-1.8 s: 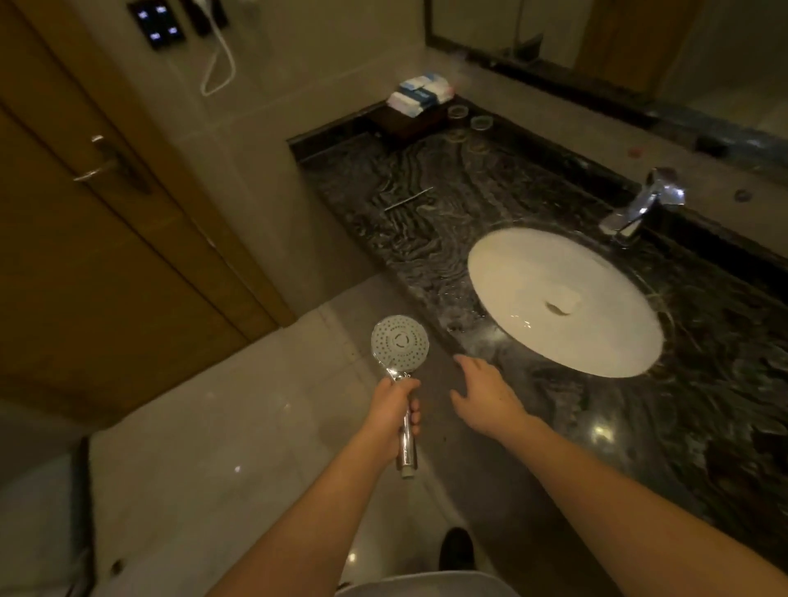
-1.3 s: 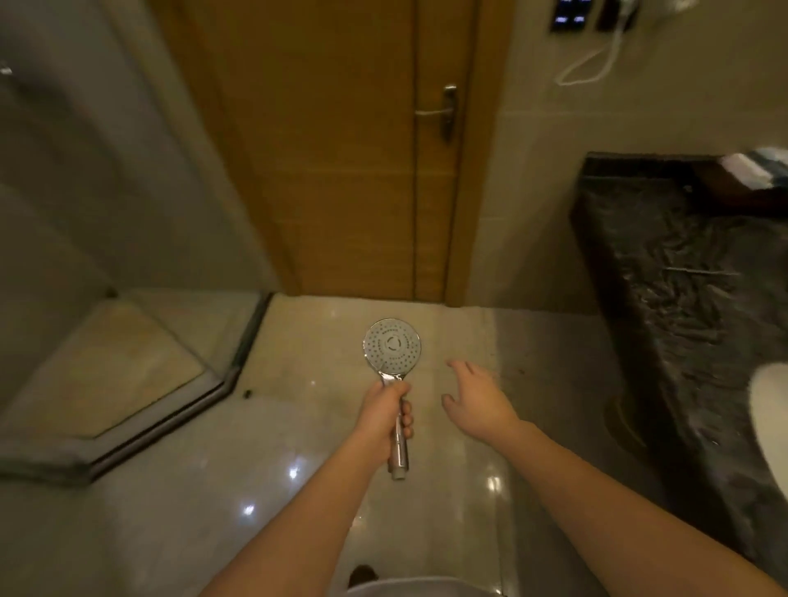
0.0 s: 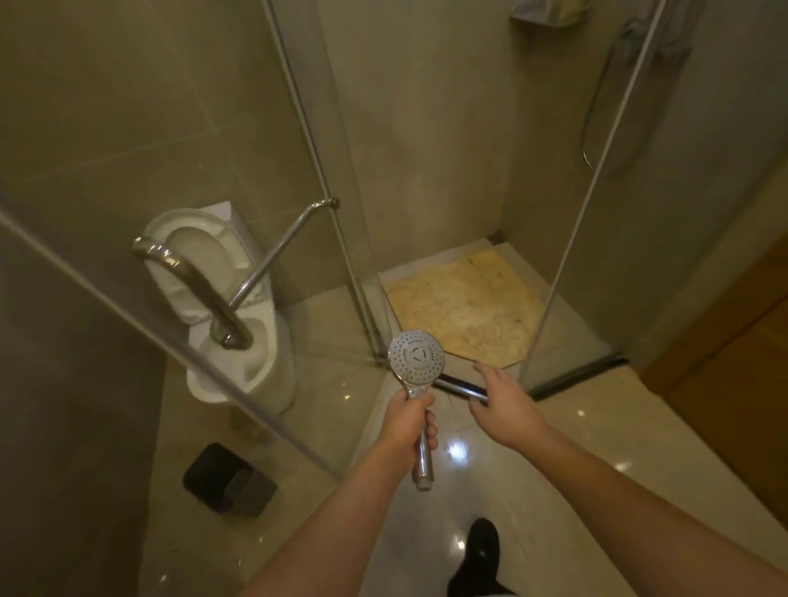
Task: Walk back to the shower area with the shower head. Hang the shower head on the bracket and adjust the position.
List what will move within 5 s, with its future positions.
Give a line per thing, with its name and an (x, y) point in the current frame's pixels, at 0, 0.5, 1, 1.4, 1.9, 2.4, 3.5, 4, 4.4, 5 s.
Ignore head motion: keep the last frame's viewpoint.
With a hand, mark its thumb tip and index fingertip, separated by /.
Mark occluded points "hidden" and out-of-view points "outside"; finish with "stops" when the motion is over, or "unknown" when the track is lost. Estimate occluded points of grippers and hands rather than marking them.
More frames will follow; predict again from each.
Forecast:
chrome handheld shower head: (416, 383) (429, 281) (417, 204) (426, 174) (449, 145) (528, 78) outside outside outside outside
flexible metal shower hose: (589, 165) (589, 165) (589, 165) (589, 165) (589, 165) (589, 165) (589, 165) (589, 165) outside outside
left hand: (432, 404)/(428, 400) (441, 294)/(438, 294) (425, 215)/(423, 213) (434, 184)/(432, 182) (455, 152)/(454, 152) (533, 85)/(532, 86) outside outside outside outside
right hand: (471, 397)/(476, 363) (462, 287)/(468, 266) (436, 204)/(446, 184) (443, 180)/(452, 163) (465, 150)/(471, 139) (550, 88)/(562, 75) outside outside outside outside

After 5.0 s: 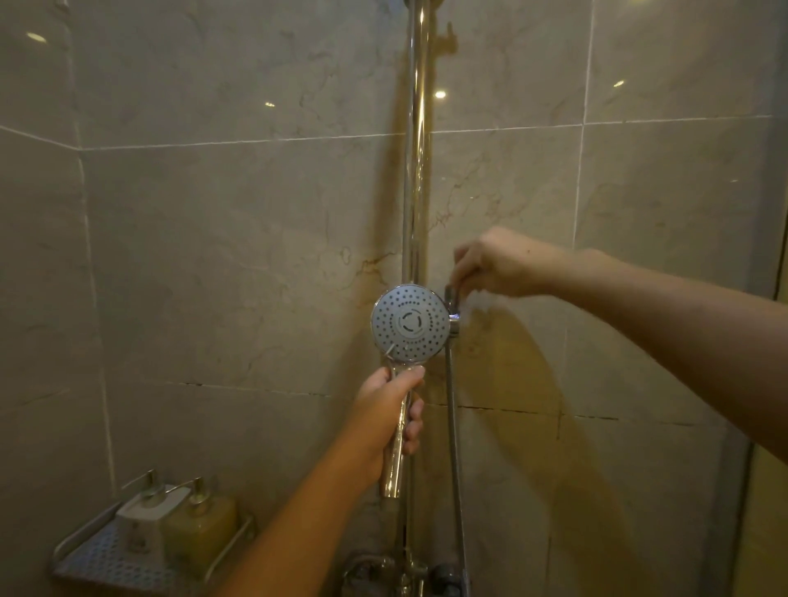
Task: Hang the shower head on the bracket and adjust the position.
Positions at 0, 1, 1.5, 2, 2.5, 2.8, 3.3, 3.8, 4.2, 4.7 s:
chrome handheld shower head: (405, 359) (286, 476) outside outside outside outside outside outside outside outside
flexible metal shower hose: (456, 462) outside outside outside outside hidden outside hidden outside hidden
left hand: (426, 372)/(422, 381) (322, 483)/(322, 495) outside outside outside outside outside outside outside outside
right hand: (461, 288)/(453, 291) (395, 476)/(379, 492) outside outside outside outside outside outside outside unknown

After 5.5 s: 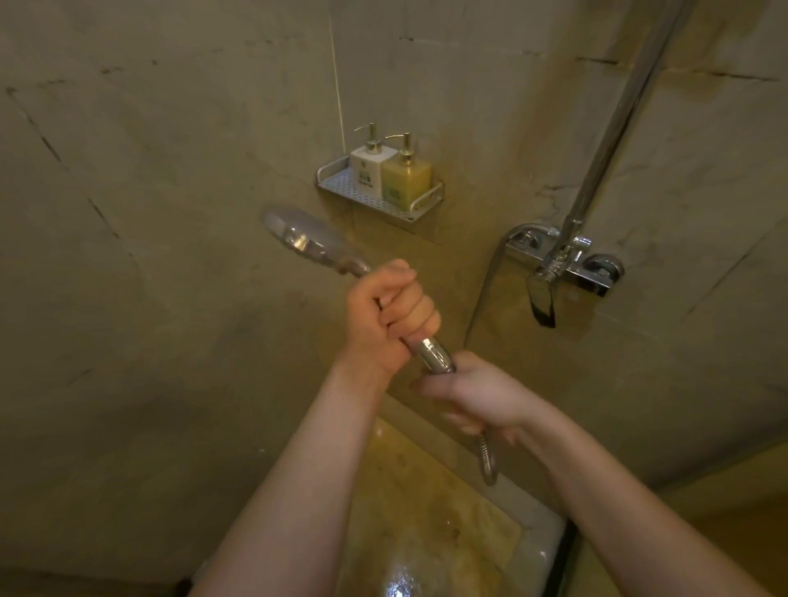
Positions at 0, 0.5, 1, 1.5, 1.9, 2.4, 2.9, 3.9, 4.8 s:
chrome handheld shower head: (345, 261) (380, 277) (381, 260) (378, 290) (365, 278) (373, 245) (356, 312) (404, 284) (326, 294)
flexible metal shower hose: (490, 478) (462, 507) (468, 492) (453, 513) (456, 321) (427, 567) (452, 331) (420, 475) (418, 418)
left hand: (424, 274)/(387, 299) (427, 276)/(419, 287) (443, 284)/(403, 302) (433, 291)/(419, 304) (419, 299)/(398, 322) (430, 262)/(427, 285) (407, 305)/(392, 329) (449, 310)/(425, 336) (344, 319)/(338, 328)
right hand: (412, 390)/(446, 386) (441, 378)/(440, 382) (406, 392)/(433, 387) (433, 384)/(433, 389) (424, 390)/(434, 400) (382, 390)/(413, 387) (424, 394)/(427, 392) (396, 409)/(397, 411) (528, 286)/(540, 293)

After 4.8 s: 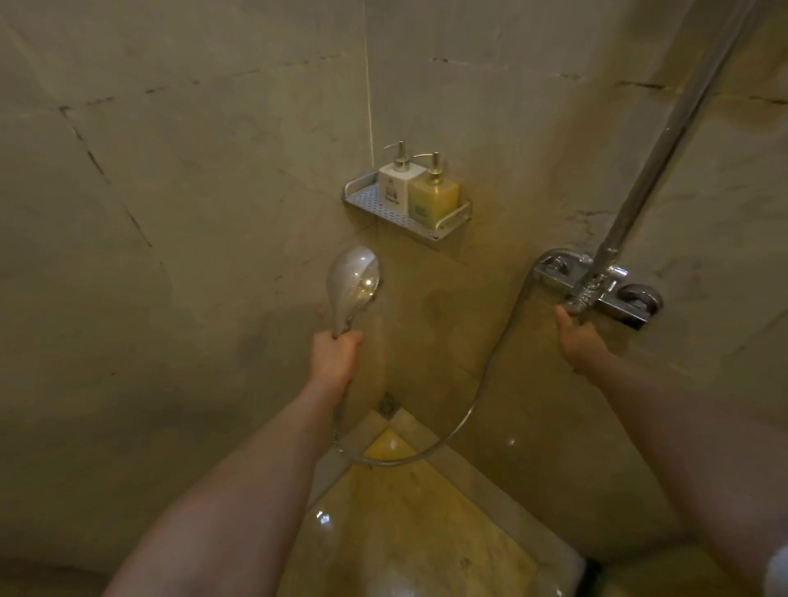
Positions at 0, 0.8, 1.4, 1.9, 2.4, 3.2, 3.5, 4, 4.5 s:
chrome handheld shower head: (346, 313) (328, 291) (317, 289) (326, 298) (333, 300) (330, 306) (319, 307) (323, 314) (353, 310)
flexible metal shower hose: (433, 448) (432, 445) (422, 422) (414, 420) (433, 456) (428, 426) (443, 450) (437, 430) (416, 433)
left hand: (363, 338)/(356, 347) (342, 316)/(331, 321) (329, 314)/(321, 321) (336, 320)/(333, 326) (344, 322)/(341, 328) (347, 326)/(345, 331) (345, 323)/(340, 329) (341, 322)/(341, 331) (355, 334)/(355, 336)
right hand: (557, 314)/(569, 322) (566, 341)/(563, 309) (562, 344)/(563, 315) (552, 319)/(564, 337) (559, 345)/(558, 318) (559, 326)/(554, 314) (562, 331)/(554, 316) stops

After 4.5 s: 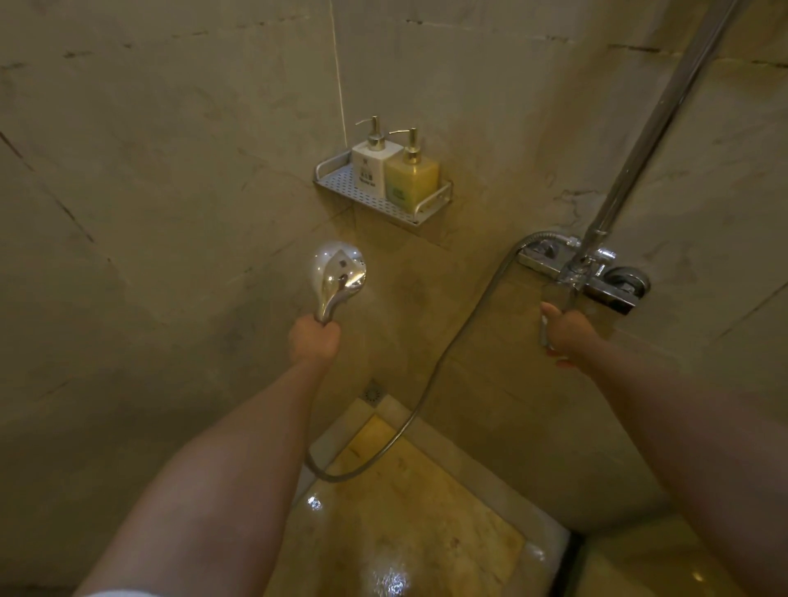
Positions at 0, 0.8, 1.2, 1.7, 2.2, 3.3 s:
chrome handheld shower head: (329, 304) (388, 283) (573, 174) outside hidden outside
flexible metal shower hose: (400, 431) (425, 435) (460, 438) (731, 367) (776, 225) (713, 233)
chrome faucet lever: (550, 325) (560, 306) stops
left hand: (332, 329)/(332, 331) (402, 305)/(397, 307) (586, 188)/(584, 194) outside outside outside
right hand: (551, 321)/(538, 305) (497, 392)/(496, 399) (510, 273)/(519, 245) outside outside outside

